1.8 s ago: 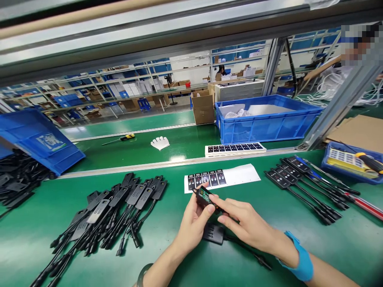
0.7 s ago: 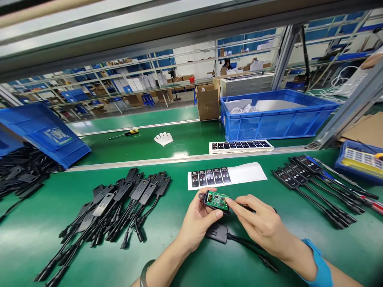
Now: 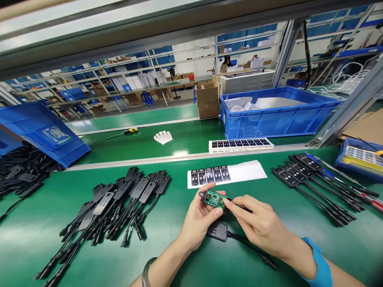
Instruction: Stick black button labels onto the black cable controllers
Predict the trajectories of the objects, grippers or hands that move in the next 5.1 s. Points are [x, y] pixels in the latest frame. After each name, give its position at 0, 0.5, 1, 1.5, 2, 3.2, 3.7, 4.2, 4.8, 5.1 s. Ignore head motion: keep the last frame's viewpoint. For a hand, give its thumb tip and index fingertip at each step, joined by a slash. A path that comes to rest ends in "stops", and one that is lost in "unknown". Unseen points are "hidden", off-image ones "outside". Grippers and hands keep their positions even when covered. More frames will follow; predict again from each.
green circuit board with cables: [215, 199] [214, 200] [214, 203] [213, 201] [192, 187] hidden hidden hidden hidden hidden
black controller casing: [213, 203] [213, 202] [213, 205] [212, 203] [192, 190] [227, 209] [226, 211] [225, 185] [302, 164] hidden
black button label: hidden hidden hidden hidden [205, 203] [227, 210] [227, 210] [226, 184] hidden hidden
left hand: [223, 209]/[214, 185] [217, 199]/[216, 191] [216, 198]/[212, 194] [215, 195]/[211, 189] [195, 183]/[199, 182] [241, 231]/[237, 211] [234, 220]/[234, 203] [228, 220]/[218, 185] [213, 220]/[215, 194] [212, 199]/[207, 185]
right hand: [239, 212]/[223, 202] [237, 212]/[221, 204] [224, 213]/[235, 225] [223, 208]/[232, 220] [215, 213]/[203, 199] [229, 199]/[232, 195] [232, 195]/[235, 207] [231, 196]/[225, 178] [303, 168]/[296, 158] [244, 170]/[239, 168]

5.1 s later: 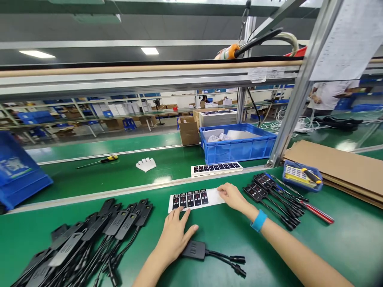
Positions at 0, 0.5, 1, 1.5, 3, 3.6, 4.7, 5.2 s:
black cable controller: [194, 250] [194, 250] [192, 251] [200, 223] [207, 228] [208, 227] hidden [204, 204]
black button label: [204, 197] [204, 198] [214, 198] [217, 201] [208, 227] [209, 227] hidden [204, 204]
left hand: [195, 224]/[190, 209] [198, 225]/[191, 210] [189, 270]/[194, 241] [199, 218]/[206, 216] [216, 245]/[214, 218] [216, 243]/[215, 220] unknown
right hand: [222, 191]/[218, 190] [208, 188]/[209, 190] [226, 192]/[225, 196] [230, 195]/[227, 197] [209, 218]/[213, 221] [209, 217]/[214, 218] unknown

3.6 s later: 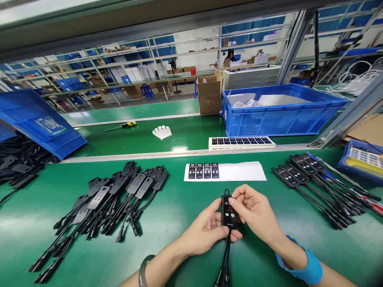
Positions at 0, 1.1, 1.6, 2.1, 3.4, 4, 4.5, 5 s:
black cable controller: [229, 212] hidden [219, 179] [303, 164] hidden hidden hidden hidden
black button label: [230, 211] hidden [220, 179] hidden hidden hidden hidden hidden
black button label: [215, 171] [215, 171] [215, 171] [215, 171] [226, 190] [229, 195] [225, 207] [227, 207]
black cable controller: hidden hidden hidden hidden [167, 178] [205, 195] [225, 207] [226, 208]

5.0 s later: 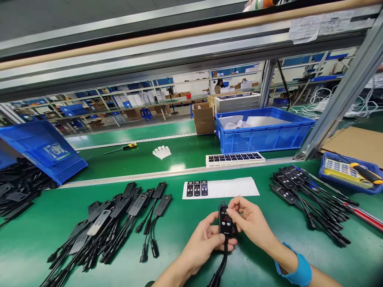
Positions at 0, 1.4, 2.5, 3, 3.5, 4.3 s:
black button label: [226, 222] [220, 217] [261, 180] hidden hidden hidden
black button label: [205, 188] [205, 188] [205, 188] [205, 188] [204, 189] [227, 206]
black cable controller: [226, 222] [220, 218] [261, 181] hidden hidden hidden
black cable controller: [162, 205] [162, 205] [162, 205] [162, 205] [162, 205] [195, 205]
left hand: [231, 236]/[229, 216] [218, 214]/[223, 214] [207, 213]/[205, 198] [203, 212]/[201, 198] [203, 211]/[199, 198] [200, 204]/[198, 205]
right hand: [227, 209]/[228, 212] [217, 230]/[216, 204] [269, 189]/[263, 183] [233, 188]/[228, 186] [209, 181]/[208, 184] [235, 198]/[236, 203]

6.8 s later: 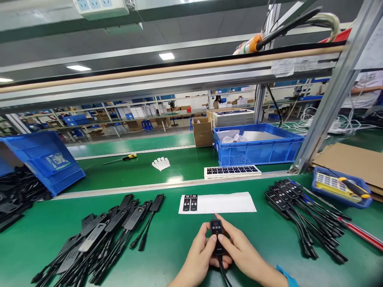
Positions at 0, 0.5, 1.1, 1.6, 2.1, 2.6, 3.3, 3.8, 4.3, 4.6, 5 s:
black button label: [217, 237] [224, 203] hidden hidden hidden hidden hidden hidden hidden hidden hidden
black button label: [194, 203] [194, 203] [194, 203] [196, 205] [197, 205] [200, 205] [223, 223] [224, 235] stops
black cable controller: [217, 238] [223, 202] [290, 183] hidden hidden hidden hidden hidden hidden hidden hidden
black cable controller: [157, 203] [157, 203] [157, 203] [157, 203] [157, 203] [157, 203] [192, 211] [221, 236] [223, 238] stops
left hand: [219, 232]/[218, 231] [209, 224]/[208, 212] [192, 220]/[193, 209] [188, 223]/[195, 210] [187, 222]/[194, 211] [175, 215]/[183, 203] [197, 216]/[195, 210] [226, 253]/[222, 232] [228, 256]/[226, 237] [229, 253]/[226, 238] [231, 253]/[226, 238]
right hand: [220, 233]/[214, 214] [228, 213]/[222, 197] [291, 187]/[285, 178] [198, 196]/[199, 196] [202, 196]/[203, 196] [211, 198]/[211, 201] [232, 217]/[234, 222] [227, 222]/[232, 226] [225, 223]/[230, 226] stops

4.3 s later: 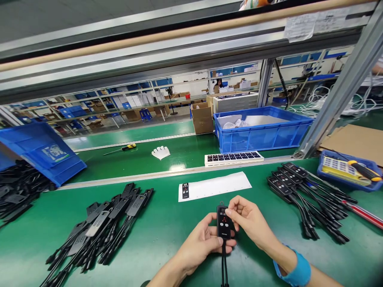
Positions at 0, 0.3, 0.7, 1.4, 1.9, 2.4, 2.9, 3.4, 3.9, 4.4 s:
black button label: [224, 222] [225, 223] [226, 223] [224, 226] [219, 219] [222, 208] hidden hidden hidden hidden
black button label: [186, 191] [186, 191] [186, 191] [186, 191] [186, 191] [186, 191] [186, 191] [186, 191] [195, 190] [225, 201]
black cable controller: [224, 223] [224, 224] [225, 224] [224, 227] [219, 219] [221, 207] [285, 172] hidden hidden hidden
left hand: [229, 240]/[226, 222] [229, 237]/[226, 222] [231, 237]/[226, 223] [218, 218]/[225, 224] [218, 215]/[219, 213] [213, 212]/[215, 201] [217, 222]/[212, 199] [222, 228]/[215, 197] [192, 203]/[190, 185] [161, 196]/[161, 187]
right hand: [226, 209]/[230, 212] [225, 210]/[230, 214] [225, 209]/[230, 213] [221, 217]/[221, 205] [221, 220]/[215, 201] [223, 216]/[217, 196] [285, 177]/[281, 170] [191, 184]/[191, 183] [204, 189]/[204, 193] [232, 199]/[233, 201]

